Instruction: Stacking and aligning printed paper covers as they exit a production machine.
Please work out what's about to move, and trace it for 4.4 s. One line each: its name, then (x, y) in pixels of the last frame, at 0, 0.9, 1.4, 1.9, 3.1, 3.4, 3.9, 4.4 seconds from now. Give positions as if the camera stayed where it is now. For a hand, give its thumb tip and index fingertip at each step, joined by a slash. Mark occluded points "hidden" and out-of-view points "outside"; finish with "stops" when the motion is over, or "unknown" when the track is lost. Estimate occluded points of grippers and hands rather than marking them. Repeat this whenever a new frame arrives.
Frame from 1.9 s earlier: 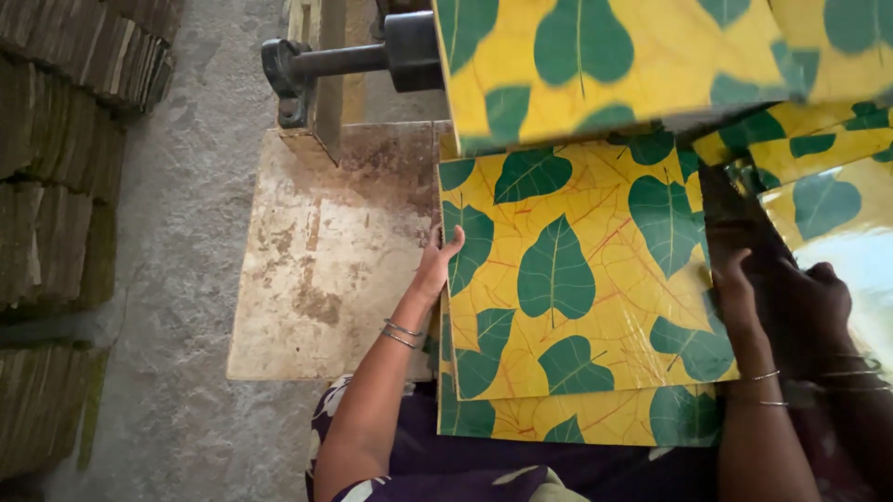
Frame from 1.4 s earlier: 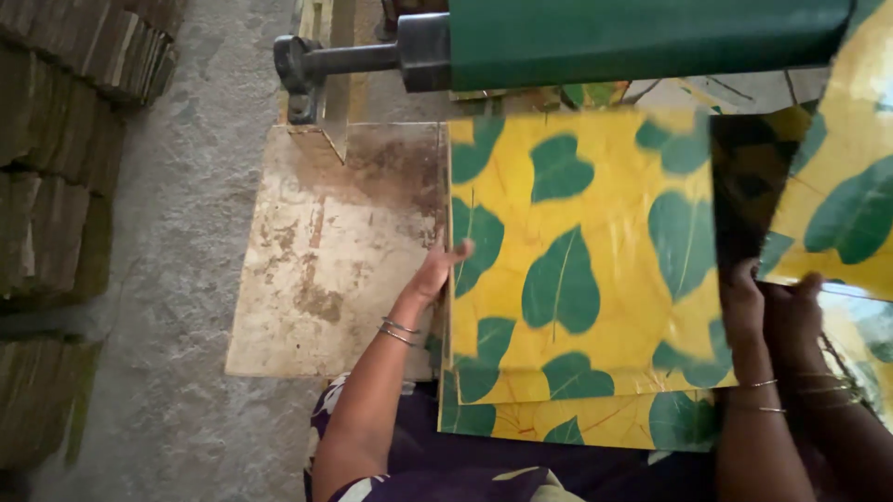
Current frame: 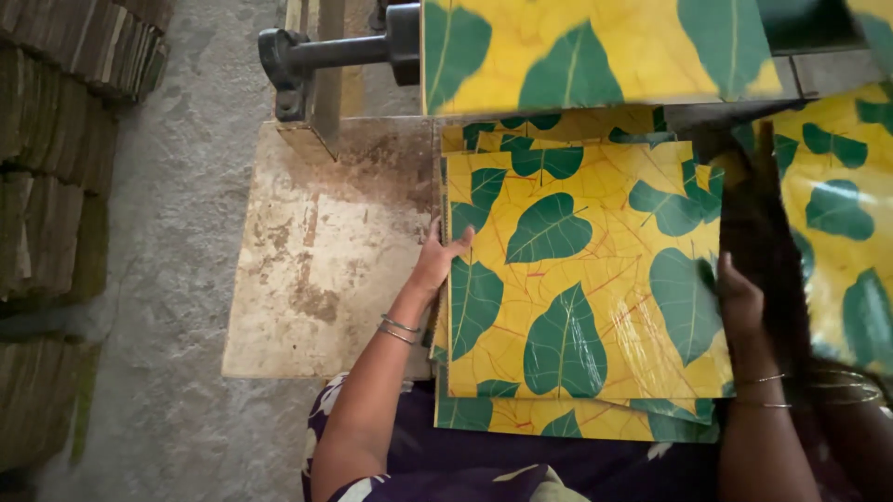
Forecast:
stack of yellow leaf-print covers: (583, 272) (589, 254) (595, 238) (607, 230) (310, 216) (289, 184) (298, 198) (341, 226)
left hand: (470, 231)/(459, 214) (455, 225)/(460, 221) (453, 234)/(461, 210) (474, 245)/(459, 205) (126, 325)/(12, 257) (209, 311)/(154, 264) (237, 303)/(185, 273) (303, 378)/(274, 338)
right hand: (719, 263)/(707, 265) (721, 282)/(721, 249) (736, 266)/(731, 248) (741, 273)/(762, 253) (694, 143)/(702, 60) (549, 169)/(540, 103) (477, 185)/(480, 121) (488, 174)/(477, 148)

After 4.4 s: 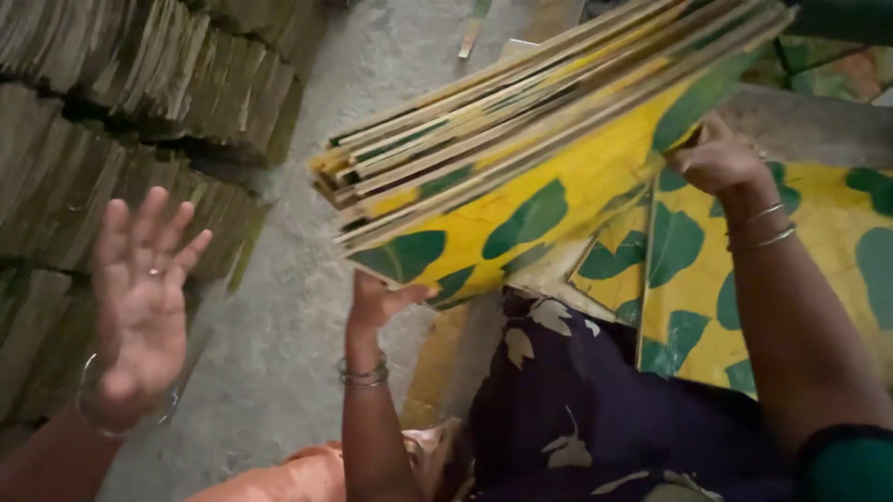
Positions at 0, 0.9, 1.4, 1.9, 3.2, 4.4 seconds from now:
stack of yellow leaf-print covers: (537, 160) (490, 209) (374, 194) (179, 194) hidden hidden
stack of yellow leaf-print covers: (726, 279) (726, 279) (726, 279) (726, 279) (731, 296) (746, 288)
left hand: (433, 291)/(418, 248) (392, 289)/(305, 112) (489, 262)/(519, 258) (269, 189)/(266, 160) (597, 224)/(569, 244) (647, 193)/(647, 181)
right hand: (664, 163)/(657, 136) (615, 203)/(594, 151) (538, 194)/(537, 48) (838, 201)/outside (802, 279)/(835, 266) (824, 310)/(866, 311)

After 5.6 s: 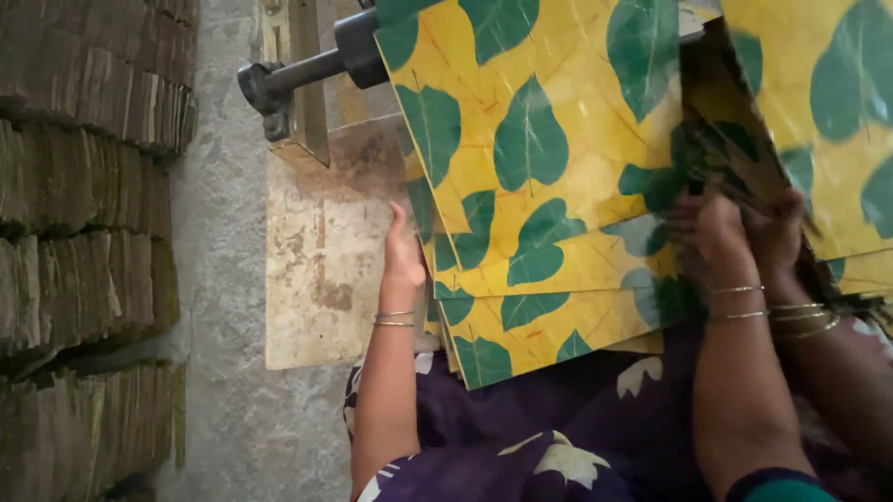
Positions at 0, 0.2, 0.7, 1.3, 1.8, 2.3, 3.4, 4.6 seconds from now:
stack of yellow leaf-print covers: (551, 251) (570, 247) (564, 226) (559, 236) (578, 258) (577, 241) (571, 232) (578, 250)
left hand: (401, 201)/(440, 199) (445, 216)/(458, 211) (465, 235)/(464, 220) (412, 216)/(452, 214) (425, 215)/(454, 213) (481, 235)/(465, 221) (461, 226)/(457, 229) (417, 214)/(439, 212)
right hand: (714, 172)/(676, 206) (724, 170)/(689, 187) (702, 235)/(696, 230) (715, 170)/(672, 187) (746, 167)/(680, 191) (688, 215)/(681, 206) (699, 211)/(694, 176) (745, 206)/(739, 180)

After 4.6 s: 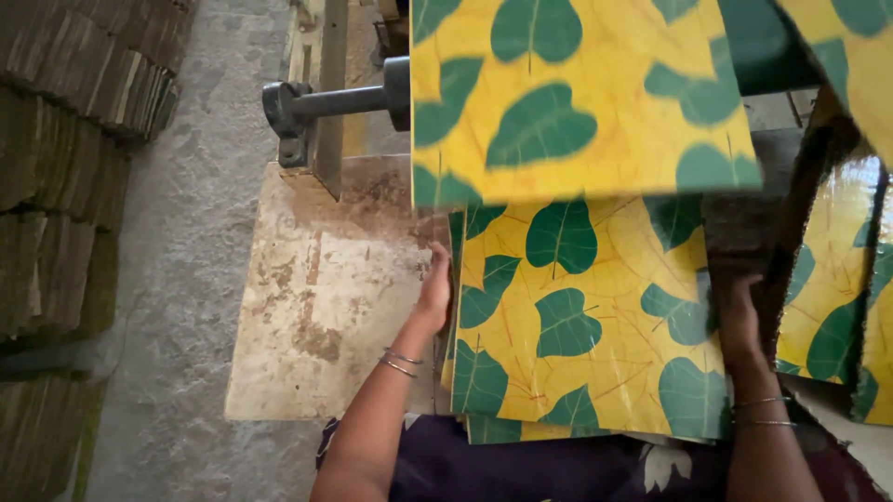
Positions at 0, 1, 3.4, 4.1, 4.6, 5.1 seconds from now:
stack of yellow leaf-print covers: (589, 307) (586, 316) (577, 314) (181, 286) (373, 289) (277, 272)
left hand: (441, 246)/(459, 247) (430, 246)/(460, 240) (449, 259)/(475, 265) outside (282, 402)/(228, 363) (148, 437)/(93, 389)
right hand: (748, 292)/(746, 267) (722, 280)/(726, 268) (694, 302)/(685, 305) unknown

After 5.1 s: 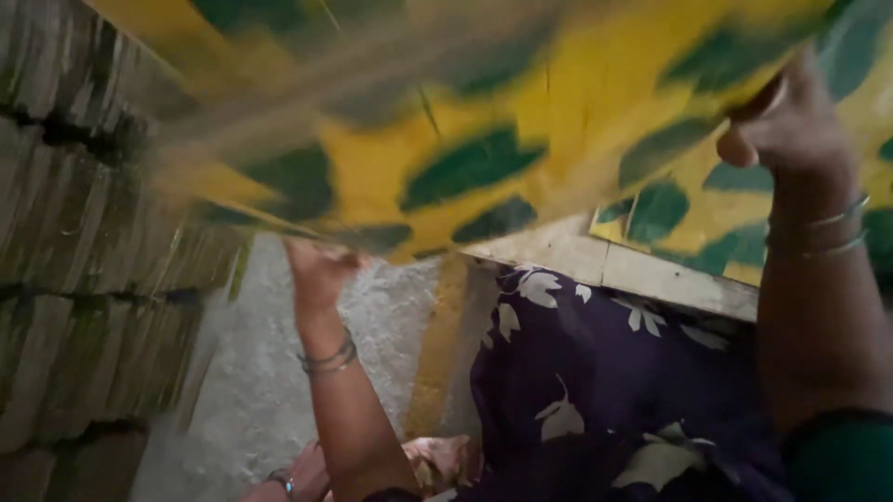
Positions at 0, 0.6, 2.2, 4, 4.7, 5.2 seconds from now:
stack of yellow leaf-print covers: (481, 132) (530, 174) (255, 273) hidden hidden hidden
stack of yellow leaf-print covers: (726, 209) (726, 209) (726, 209) (689, 256) (700, 245) (726, 232)
left hand: (361, 242)/(321, 193) (405, 256)/(382, 224) (301, 394)/(277, 356) (555, 177)/(576, 195) (602, 220)/(596, 199) (607, 203)/(605, 199)
right hand: (714, 138)/(737, 90) (632, 201)/(654, 139) unknown

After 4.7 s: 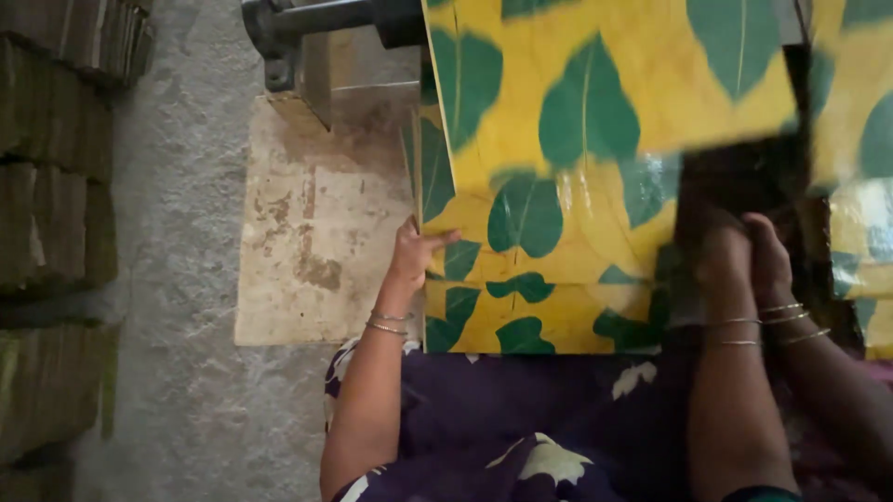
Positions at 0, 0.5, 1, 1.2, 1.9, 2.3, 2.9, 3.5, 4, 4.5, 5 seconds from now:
stack of yellow leaf-print covers: (547, 237) (558, 225) (558, 239) (550, 208) (548, 226) (543, 217) (553, 240) (553, 219) (564, 261) (555, 224) (562, 235)
left hand: (457, 233)/(449, 211) (455, 216)/(458, 208) (398, 202)/(447, 207) (397, 201)/(446, 202) (411, 200)/(442, 213) (449, 223)/(444, 210) (407, 206)/(438, 206) (458, 226)/(443, 212) (414, 202)/(446, 200) (461, 220)/(444, 211) (411, 206)/(442, 203)
right hand: (686, 229)/(683, 206) (674, 205)/(651, 215) (676, 232)/(675, 212) (653, 237)/(664, 231) (694, 185)/(652, 198) (637, 208)/(638, 200) (671, 228)/(664, 190) (675, 195)/(681, 195) (705, 175)/(669, 178) (692, 181)/(659, 195) (688, 218)/(683, 188)

